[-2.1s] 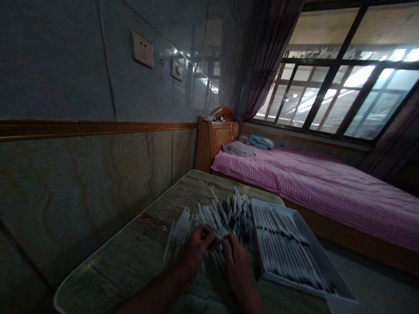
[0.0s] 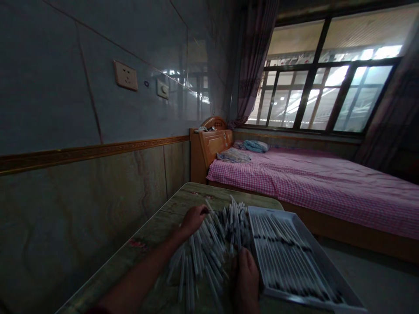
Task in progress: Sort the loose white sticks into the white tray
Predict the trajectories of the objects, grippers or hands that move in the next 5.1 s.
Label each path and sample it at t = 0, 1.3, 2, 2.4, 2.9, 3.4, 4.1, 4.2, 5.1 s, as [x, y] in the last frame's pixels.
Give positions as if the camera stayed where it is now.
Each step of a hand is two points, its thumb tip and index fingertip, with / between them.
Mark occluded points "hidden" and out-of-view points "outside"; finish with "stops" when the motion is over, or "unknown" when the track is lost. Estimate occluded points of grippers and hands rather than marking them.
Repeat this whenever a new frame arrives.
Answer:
white pen-like stick: [238, 239] [218, 237] [222, 233] [221, 234] [211, 241] [205, 244] [203, 246] [202, 244] [203, 251]
left hand: [206, 215]/[210, 214] [232, 236]/[235, 229] [240, 222]/[245, 221] [226, 217]/[227, 215] [186, 227]/[187, 229] [187, 229]/[189, 235] [191, 230]/[192, 237] [190, 230]/[193, 235] [192, 236]/[192, 241]
right hand: [242, 249]/[234, 252] [228, 252]/[220, 255] [231, 252]/[222, 253] [231, 250]/[224, 248] [225, 253]/[221, 249] [221, 255]/[216, 251] [218, 259]/[214, 252] [218, 259]/[214, 250] [214, 258]/[214, 272]

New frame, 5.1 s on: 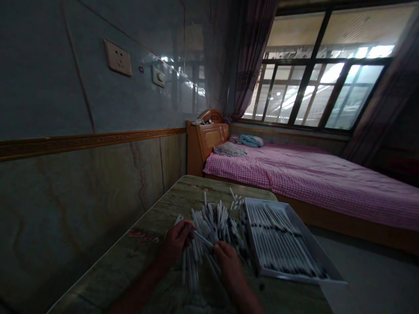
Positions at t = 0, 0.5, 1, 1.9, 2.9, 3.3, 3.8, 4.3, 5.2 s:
white pen-like stick: [204, 239] [250, 213] [264, 212] hidden hidden hidden hidden hidden hidden
left hand: [192, 225]/[193, 230] [183, 222]/[185, 218] [179, 219]/[179, 218] [185, 223]/[186, 221] [197, 228]/[199, 232] [196, 226]/[197, 229] [197, 228]/[197, 231] [209, 243]/[210, 241] [202, 234]/[201, 233]
right hand: [214, 244]/[214, 257] [256, 224]/[254, 228] [266, 214]/[265, 218] [227, 224]/[226, 218] [242, 250]/[239, 250] [235, 245]/[232, 246] [222, 250]/[216, 248] [212, 238]/[208, 226] [265, 290]/[253, 285]

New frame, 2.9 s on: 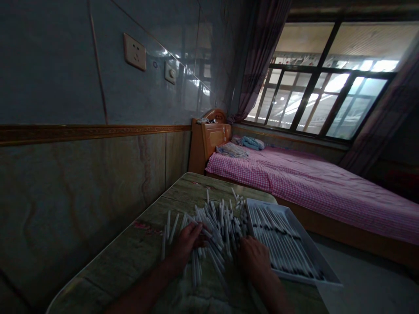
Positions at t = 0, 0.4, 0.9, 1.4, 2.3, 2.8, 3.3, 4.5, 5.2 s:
white pen-like stick: [200, 228] [199, 226] [200, 225] [205, 232] [205, 229] [203, 229] [203, 229] [209, 234] [207, 233]
left hand: [204, 224]/[205, 228] [202, 222]/[202, 225] [203, 224]/[203, 227] [215, 239]/[215, 237] [208, 230]/[207, 229] [206, 231]/[207, 229] [208, 230]/[206, 229] [215, 236]/[212, 233] [215, 235]/[211, 233]
right hand: [244, 249]/[241, 248] [238, 244]/[235, 244] [227, 246]/[220, 245] [219, 234]/[215, 222] [265, 288]/[254, 283] [256, 285]/[248, 287] [242, 292]/[235, 294] [226, 245]/[225, 245] [226, 244]/[224, 244]

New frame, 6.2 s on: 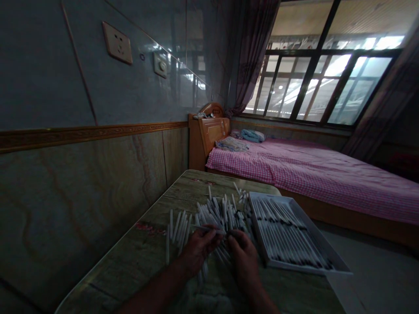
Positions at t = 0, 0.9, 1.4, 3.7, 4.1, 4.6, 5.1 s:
white pen-like stick: [211, 230] [209, 231] [211, 234] [228, 223] [227, 225] [225, 224] [215, 233]
right hand: [229, 237]/[229, 234] [228, 238]/[225, 243] [228, 241]/[226, 251] [241, 237]/[230, 239] [238, 238]/[229, 239] [236, 238]/[229, 233] [232, 248]/[224, 239]

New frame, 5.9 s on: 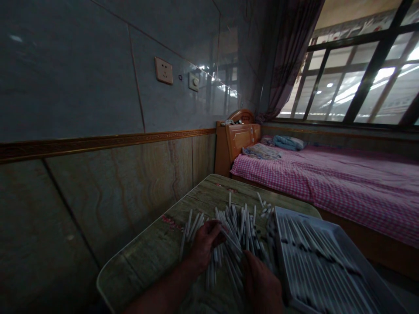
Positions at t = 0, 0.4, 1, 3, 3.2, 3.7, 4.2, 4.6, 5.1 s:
white pen-like stick: [232, 242] [230, 245] [307, 219] hidden hidden hidden hidden hidden hidden
left hand: [221, 225]/[219, 223] [222, 225]/[220, 222] [220, 225]/[218, 219] [207, 221]/[208, 215] [210, 222]/[212, 214] [214, 226]/[216, 218] [201, 218]/[205, 214] [196, 221]/[200, 216] [231, 255]/[233, 262]

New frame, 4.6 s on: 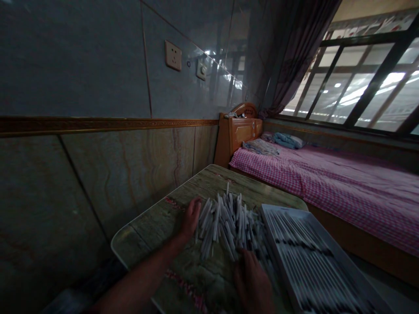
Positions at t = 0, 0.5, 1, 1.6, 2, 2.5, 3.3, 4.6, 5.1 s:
white pen-like stick: hidden [222, 229] [215, 217] [213, 214] [210, 212] [210, 212] [213, 210] [223, 226] [223, 224]
left hand: [198, 203]/[201, 199] [227, 231]/[228, 237] [217, 214]/[219, 219] [216, 212]/[217, 216] [210, 209]/[211, 212] [211, 208]/[211, 211] [211, 208]/[212, 210] [226, 225]/[222, 224] [225, 223]/[222, 222]
right hand: [240, 266]/[235, 252] [239, 254]/[233, 249] [250, 248]/[250, 248] [254, 245]/[254, 252] [250, 241]/[246, 239] [241, 245]/[235, 241] [251, 238]/[244, 236] [235, 239]/[235, 242] [237, 237]/[237, 236]

